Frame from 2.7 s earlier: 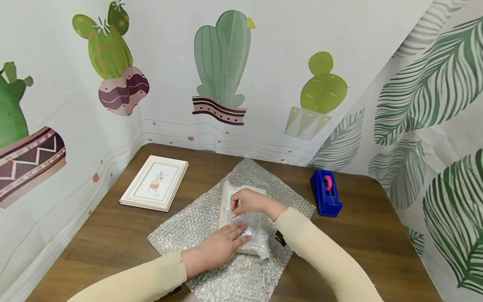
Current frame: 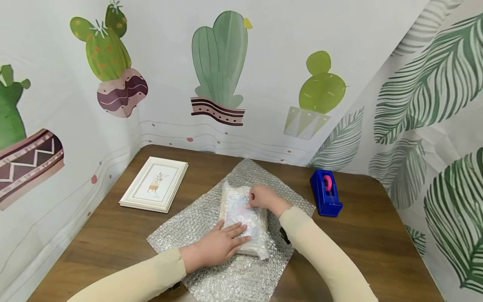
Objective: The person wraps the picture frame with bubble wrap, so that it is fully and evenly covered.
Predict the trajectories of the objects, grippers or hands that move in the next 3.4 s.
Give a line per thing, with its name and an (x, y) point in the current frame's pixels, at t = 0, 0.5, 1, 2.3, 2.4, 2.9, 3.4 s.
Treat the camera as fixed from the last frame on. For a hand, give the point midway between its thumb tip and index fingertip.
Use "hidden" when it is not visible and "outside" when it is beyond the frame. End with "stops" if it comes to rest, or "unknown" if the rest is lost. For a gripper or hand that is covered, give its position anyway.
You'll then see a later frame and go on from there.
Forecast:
bubble-wrapped picture frame: (244, 219) (244, 219) (244, 219) (242, 220) (242, 219) (243, 220) (254, 213)
right hand: (251, 207) (260, 200) (261, 199) (264, 233) (264, 233) (265, 233) (278, 229)

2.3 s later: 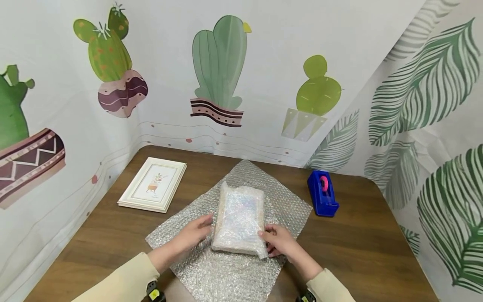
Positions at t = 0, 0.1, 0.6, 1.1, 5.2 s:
bubble-wrapped picture frame: (240, 220) (240, 219) (241, 219) (252, 213) (363, 228)
left hand: (216, 223) (214, 226) (216, 229) (225, 224) (350, 258)
right hand: (262, 233) (262, 232) (263, 233) (275, 228) unknown

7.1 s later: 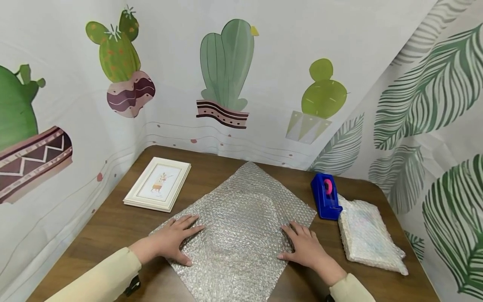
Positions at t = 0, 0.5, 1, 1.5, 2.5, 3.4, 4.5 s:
white picture frame with deer print: (158, 184) (158, 184) (158, 184) (158, 184) (159, 183) (171, 180) (235, 212)
left hand: (199, 246) (190, 211) (147, 175) (127, 177) (128, 188) (142, 192) (210, 226)
right hand: (281, 242) (268, 210) (233, 185) (198, 190) (173, 202) (187, 198) (258, 232)

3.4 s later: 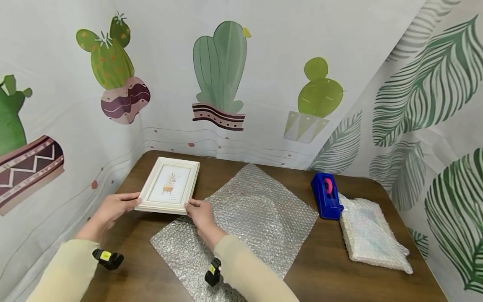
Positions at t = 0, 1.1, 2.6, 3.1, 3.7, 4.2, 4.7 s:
white picture frame with deer print: (169, 185) (234, 216) (245, 224) stops
left hand: (140, 198) (210, 230) (223, 240) stops
right hand: (186, 203) (258, 235) (270, 244) stops

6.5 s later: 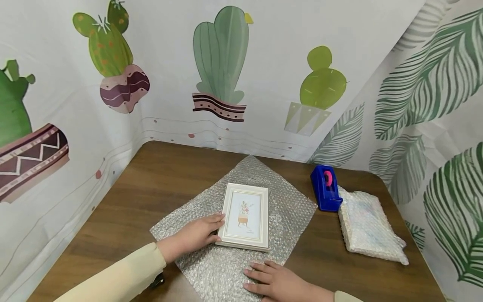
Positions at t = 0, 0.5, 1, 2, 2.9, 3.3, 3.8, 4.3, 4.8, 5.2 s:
bubble wrap sheet: (237, 226) (236, 226) (236, 224) (240, 215) stops
right hand: (251, 297) (247, 297) (253, 258) (261, 221) (260, 222) (260, 223) (259, 224) (246, 229) (248, 219) (272, 172)

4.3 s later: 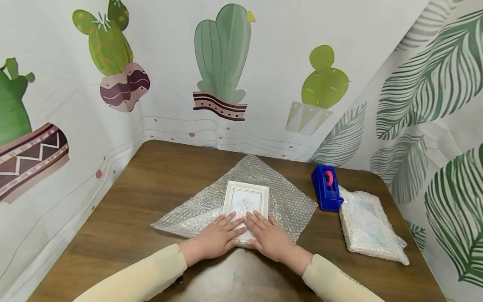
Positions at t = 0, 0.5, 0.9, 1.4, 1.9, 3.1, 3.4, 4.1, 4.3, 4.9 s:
right hand: (247, 229) (249, 218) (273, 172) (269, 168) (257, 166) (251, 204) (252, 209) (249, 216) stops

